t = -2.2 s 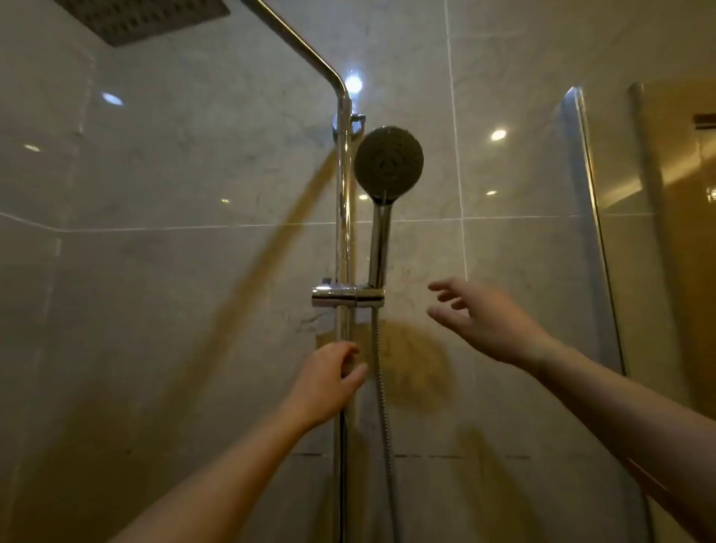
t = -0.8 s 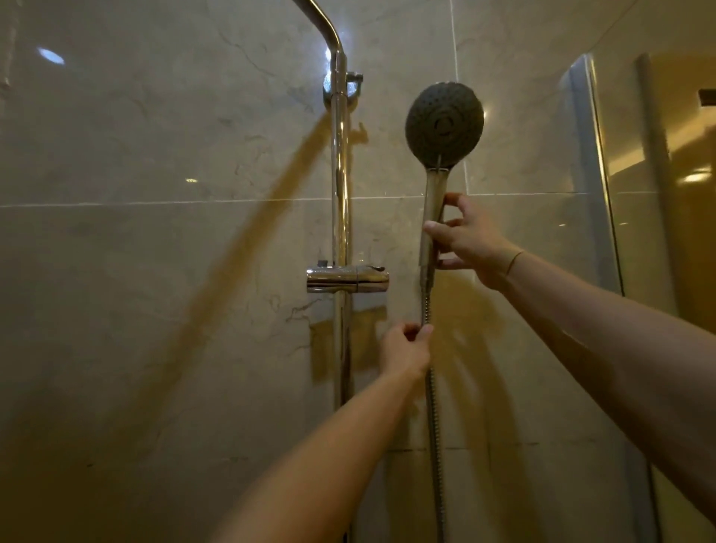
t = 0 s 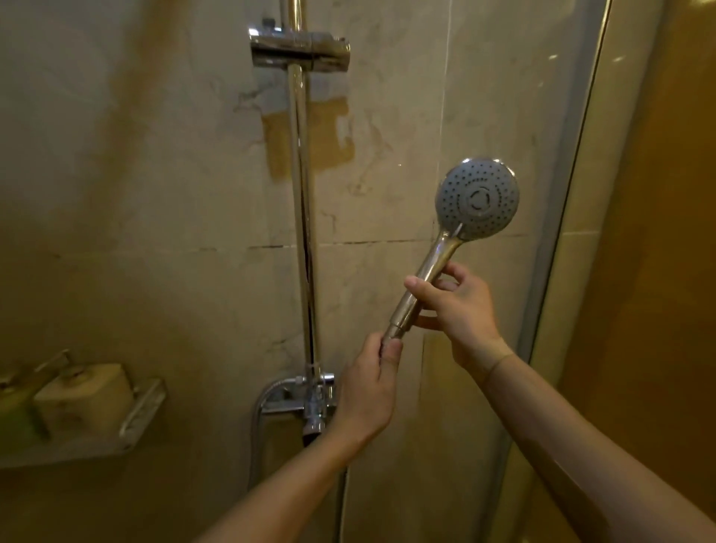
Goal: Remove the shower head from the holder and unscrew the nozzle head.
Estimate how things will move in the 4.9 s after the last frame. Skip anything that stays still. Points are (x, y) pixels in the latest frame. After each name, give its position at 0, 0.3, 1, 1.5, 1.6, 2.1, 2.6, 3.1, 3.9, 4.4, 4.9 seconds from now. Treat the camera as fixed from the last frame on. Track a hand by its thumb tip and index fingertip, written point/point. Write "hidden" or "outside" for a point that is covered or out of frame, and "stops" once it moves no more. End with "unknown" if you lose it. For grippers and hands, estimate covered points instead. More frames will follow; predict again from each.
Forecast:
chrome handheld shower head: (455, 233) (469, 267) (462, 301) (457, 300) (456, 302) (454, 307) (452, 304) (461, 312) (446, 307) (444, 310) (449, 306)
flexible metal shower hose: (342, 493) (365, 500) (366, 541) (370, 536) (373, 537) (373, 542) outside outside outside outside outside
left hand: (399, 335)/(404, 353) (393, 362)/(403, 385) (403, 402)/(412, 426) (402, 399)/(408, 426) (402, 401)/(409, 428) (405, 411)/(411, 434) (403, 410)/(407, 432) (404, 417)/(409, 441) (395, 417)/(399, 442) (390, 414)/(395, 436) (388, 411)/(394, 435)
right hand: (404, 279)/(421, 263) (425, 313)/(418, 290) (415, 337)/(430, 325) (412, 335)/(447, 307) (412, 343)/(444, 308) (414, 342)/(430, 323) (418, 331)/(441, 311) (409, 341)/(429, 320) (415, 334)/(442, 315) (405, 345)/(422, 318) (418, 342)/(424, 315)

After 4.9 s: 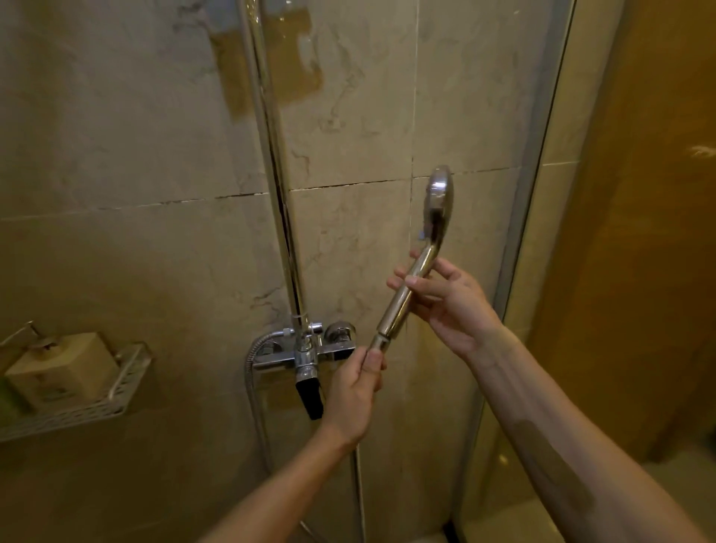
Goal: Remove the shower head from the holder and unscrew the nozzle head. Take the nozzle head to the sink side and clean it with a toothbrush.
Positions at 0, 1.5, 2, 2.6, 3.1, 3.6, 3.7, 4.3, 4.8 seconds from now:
chrome handheld shower head: (434, 240) (454, 152) outside outside (434, 27) (490, 111) (511, 154) (675, 424) outside
flexible metal shower hose: (358, 476) (366, 275) (368, 133) (336, 138) (337, 169) (355, 211) (355, 211) (355, 211) hidden
left hand: (378, 350)/(385, 371) (372, 160)/(368, 154) outside outside outside (365, 71)/(360, 48) (424, 175)/(427, 158) (630, 524)/(613, 482) outside
right hand: (403, 281)/(408, 255) (419, 184)/(435, 154) (432, 15)/outside (427, 10)/outside (409, 47)/(410, 38) (475, 121)/(464, 121) (503, 170)/(493, 158) (659, 430)/(685, 402) outside

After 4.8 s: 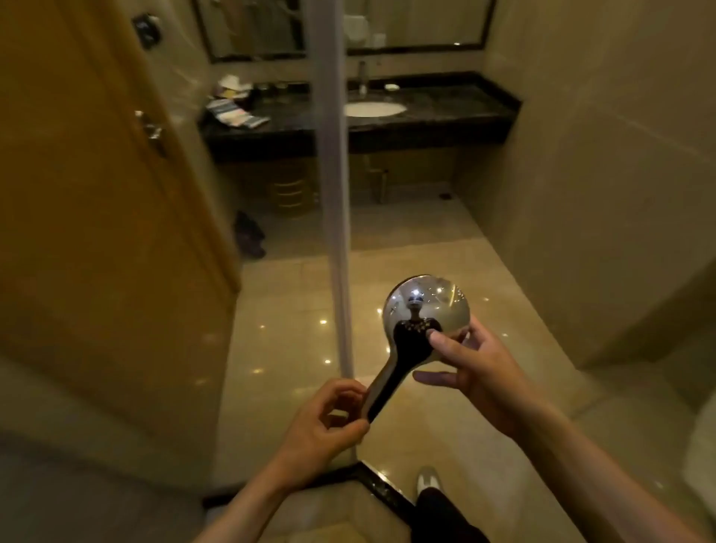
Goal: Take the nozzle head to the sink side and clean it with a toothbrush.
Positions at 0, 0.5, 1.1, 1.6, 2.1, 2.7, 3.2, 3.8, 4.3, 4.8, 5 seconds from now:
chrome handheld shower head: (409, 344) (497, 232) (489, 162) (445, 114) (426, 86) (402, 71) (377, 73) (375, 93) (372, 103) stops
left hand: (367, 425)/(365, 396) (460, 276)/(452, 266) (460, 189)/(454, 186) (423, 137)/(419, 137) (409, 107)/(406, 106) (391, 86)/(388, 88) (369, 88)/(370, 86) (375, 101)/(371, 98) (341, 102)/(337, 101) (318, 109)/(314, 112) (326, 105)/(324, 107)
right hand: (420, 342)/(419, 309) (513, 229)/(512, 214) (501, 156)/(500, 150) (455, 107)/(455, 105) (434, 78)/(433, 79) (407, 63)/(405, 66) (380, 66)/(382, 69) (371, 96)/(376, 96) (371, 102)/(373, 105) stops

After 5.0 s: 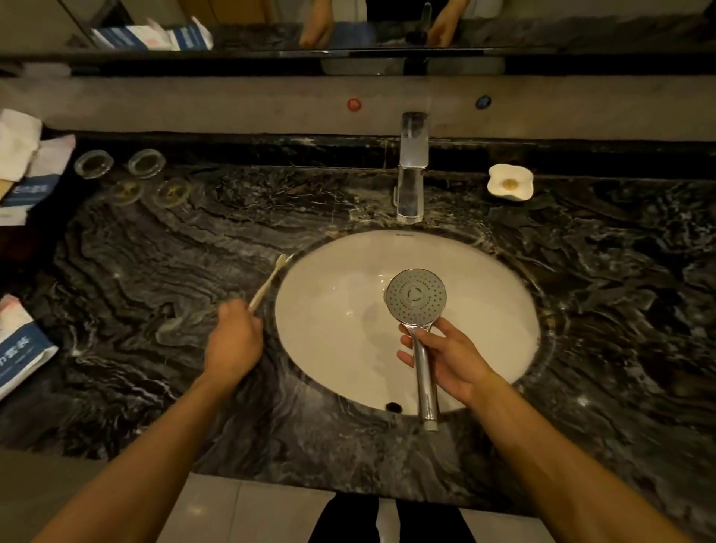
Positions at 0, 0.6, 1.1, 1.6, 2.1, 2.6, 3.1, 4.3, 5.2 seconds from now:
chrome handheld shower head: (418, 325) (410, 338) (406, 338) (406, 342) (408, 340) (405, 336) (399, 334) (403, 341) (400, 342)
beige toothbrush: (258, 297) (380, 312) (387, 319) (377, 309) (358, 306) (361, 317) (358, 323) (369, 316) (375, 318)
left hand: (250, 317)/(243, 321) (369, 319)/(382, 303) (368, 326)/(383, 313) (360, 320)/(373, 307) (343, 318)/(353, 306) (343, 333)/(353, 321) (335, 342)/(348, 324) (347, 334)/(362, 315) (357, 333)/(368, 317)
right hand: (411, 333)/(411, 314) (409, 346)/(413, 324) (405, 345)/(406, 325) (404, 349)/(406, 327) (409, 348)/(410, 327) (403, 345)/(403, 326) (398, 341)/(397, 324) (404, 345)/(407, 324) (402, 347)/(405, 323)

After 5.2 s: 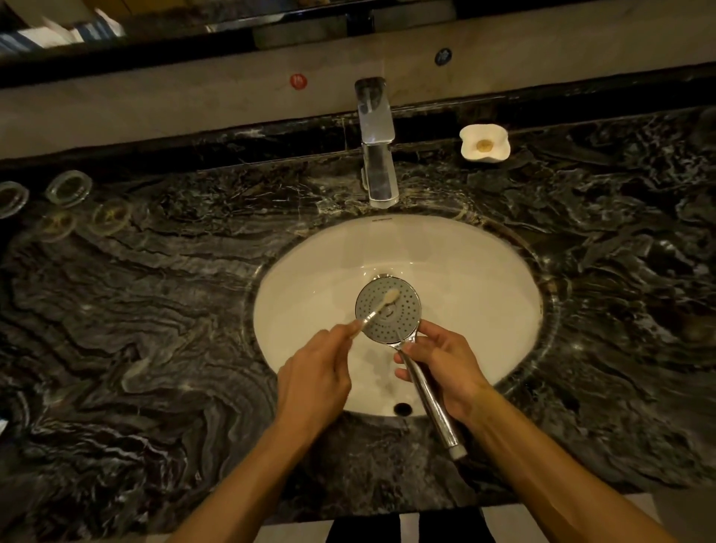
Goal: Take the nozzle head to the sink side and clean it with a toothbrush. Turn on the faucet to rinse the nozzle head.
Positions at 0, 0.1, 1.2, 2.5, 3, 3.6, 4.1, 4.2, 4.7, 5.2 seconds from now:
chrome handheld shower head: (398, 341) (401, 339) (405, 340) (383, 342) (382, 334) (399, 315) (403, 277) (402, 270) (392, 267) (401, 278)
beige toothbrush: (366, 320) (357, 322) (358, 353) (290, 368) (163, 384) (136, 351) (123, 330) (119, 322) (74, 248) (74, 248)
chrome faucet lever: (375, 112) (375, 112) (375, 112) (375, 112) (375, 112) (375, 112) (375, 112) (374, 103) (374, 96) (373, 94)
left hand: (348, 342)/(358, 321) (341, 341)/(350, 321) (344, 372)/(356, 350) (319, 365)/(333, 341) (235, 353)/(237, 344) (196, 350)/(182, 351) (384, 147)/(391, 89) (382, 151)/(390, 103) (371, 126)/(379, 112) (377, 106)/(386, 90)
right hand: (401, 346)/(400, 320) (403, 346)/(403, 320) (404, 348)/(403, 324) (385, 351)/(380, 328) (382, 344)/(386, 318) (396, 329)/(399, 304) (402, 285)/(400, 268) (399, 276)/(398, 260) (391, 275)/(389, 259) (402, 286)/(402, 267)

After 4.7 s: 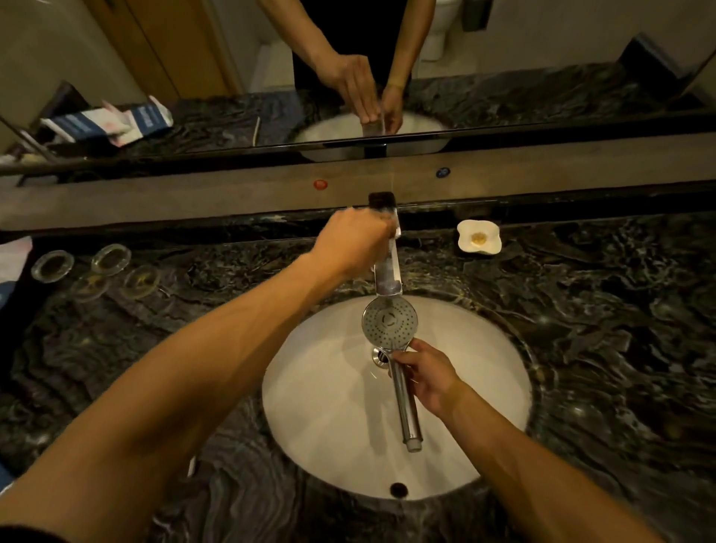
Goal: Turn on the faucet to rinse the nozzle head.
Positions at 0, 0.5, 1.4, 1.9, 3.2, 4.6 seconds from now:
chrome handheld shower head: (394, 349) (402, 358) (385, 346) (398, 338) (402, 348) outside
chrome faucet lever: (384, 207) (383, 207) (383, 208) (384, 208) (384, 223) (384, 223)
left hand: (381, 238)/(388, 226) (387, 226)/(394, 211) (383, 230)/(389, 216) (384, 229)/(389, 217) (369, 282)/(365, 271) outside/(443, 532)
right hand: (392, 359)/(391, 340) (402, 368)/(403, 347) (387, 356)/(386, 335) (399, 342)/(396, 325) (400, 359)/(402, 334) outside/(539, 516)

